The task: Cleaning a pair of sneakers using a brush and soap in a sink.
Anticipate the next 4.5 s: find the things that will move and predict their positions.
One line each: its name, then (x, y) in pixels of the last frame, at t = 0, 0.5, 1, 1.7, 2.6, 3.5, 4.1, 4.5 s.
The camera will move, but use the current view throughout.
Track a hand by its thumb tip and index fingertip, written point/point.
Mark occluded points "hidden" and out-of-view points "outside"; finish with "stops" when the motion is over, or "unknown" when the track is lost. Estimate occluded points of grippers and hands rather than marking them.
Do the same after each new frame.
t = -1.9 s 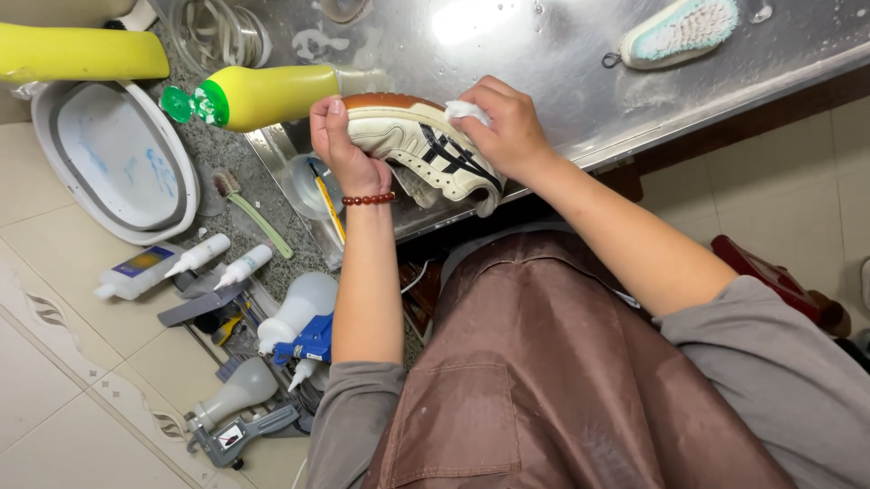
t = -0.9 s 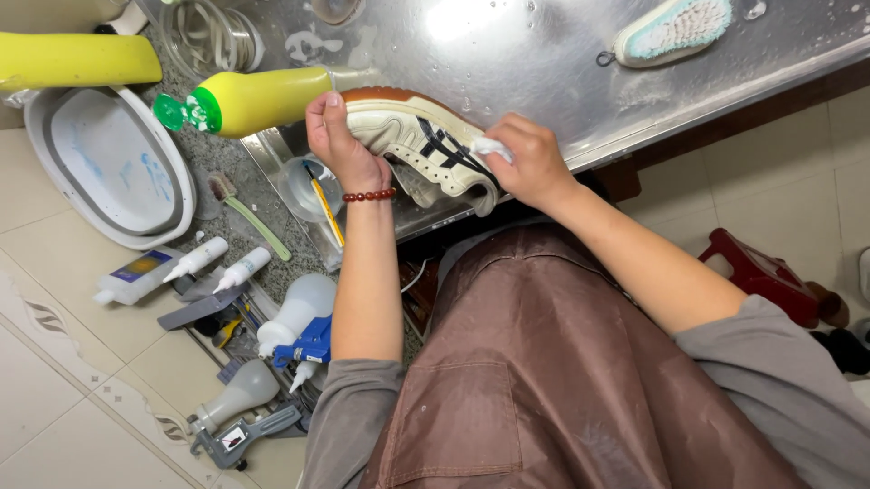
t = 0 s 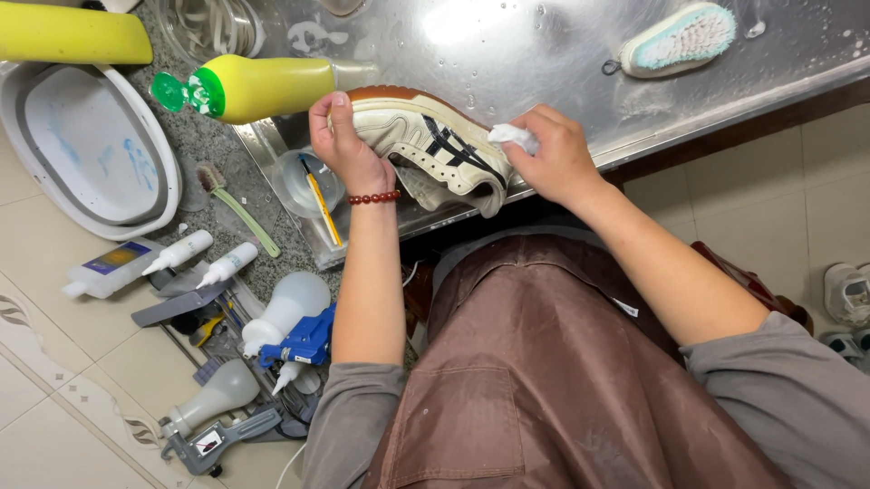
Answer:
cream sneaker with black stripes: (428, 144) (430, 144) (432, 146) (432, 147) (435, 153) (438, 148) (442, 137) (447, 130)
small white cleaning sponge: (511, 136) (506, 153) (505, 141) (515, 158) (485, 141) (512, 154) (523, 155) (521, 144)
left hand: (335, 96)/(338, 96) (347, 87)/(347, 88) (347, 88)/(351, 89) (345, 91)/(346, 91) (352, 91)/(362, 95) (353, 90)/(363, 97) (392, 95)/(362, 80) (513, 194)/(492, 186)
right hand: (509, 140)/(515, 129) (505, 153)/(502, 143) (497, 150)/(497, 138) (502, 158)/(506, 149) (478, 143)/(481, 132) (504, 158)/(506, 148) (517, 158)/(522, 147) (517, 144)/(521, 137)

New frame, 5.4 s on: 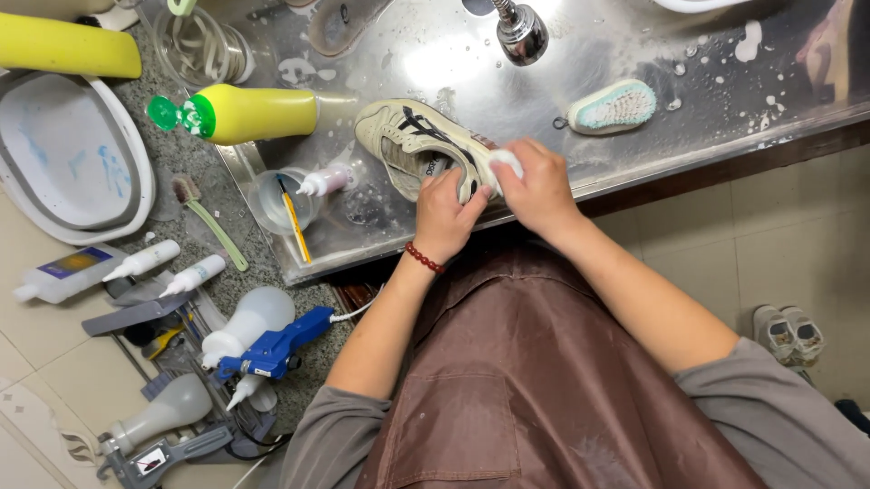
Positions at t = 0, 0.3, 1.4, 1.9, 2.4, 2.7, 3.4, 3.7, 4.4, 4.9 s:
cream sneaker with black stripes: (424, 145) (421, 139) (429, 141) (423, 151) (429, 150) (433, 152) (406, 169) (410, 170) stops
small white cleaning sponge: (503, 164) (497, 144) (469, 149) (456, 153) (444, 122) (447, 130) (441, 176) (442, 178) (460, 194) (456, 177)
left hand: (488, 188)/(470, 187) (488, 192)/(472, 188) (414, 133)/(422, 123) (393, 127)/(406, 118) (429, 142)/(427, 134) (435, 144)/(432, 138) (396, 158)/(392, 142) (397, 157)/(401, 149) stops
right hand: (495, 157)/(499, 151) (487, 149)/(493, 139) (470, 157)/(469, 145) (454, 155)/(456, 148) (455, 139)/(454, 125) (456, 141)/(455, 126) (438, 181)/(440, 170) (441, 181)/(444, 170) (458, 198)/(456, 186) (451, 186)/(457, 173)

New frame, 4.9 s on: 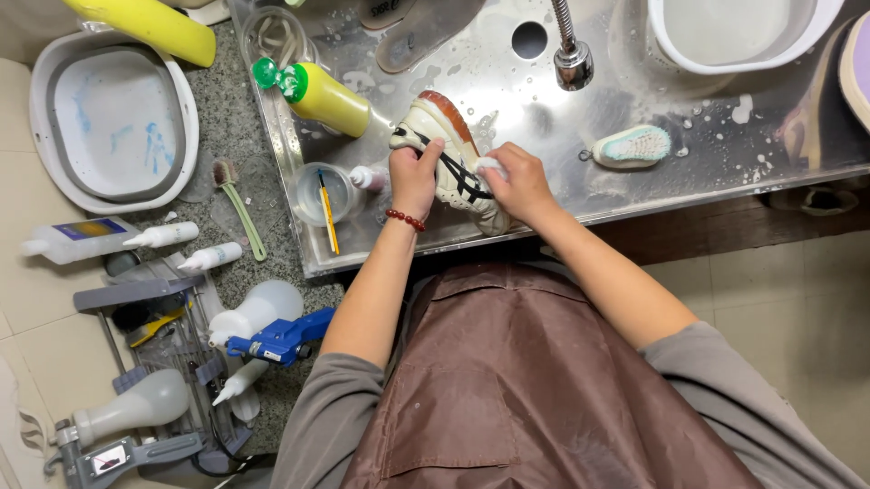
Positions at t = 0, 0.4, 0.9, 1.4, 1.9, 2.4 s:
small white cleaning sponge: (488, 166) (488, 158) (486, 150) (480, 151) (477, 147) (498, 185)
right hand: (483, 172)/(488, 163) (485, 164)/(490, 156) (478, 154)/(481, 145) (479, 153)/(481, 144) (478, 158)/(481, 149) (493, 185)/(497, 176)

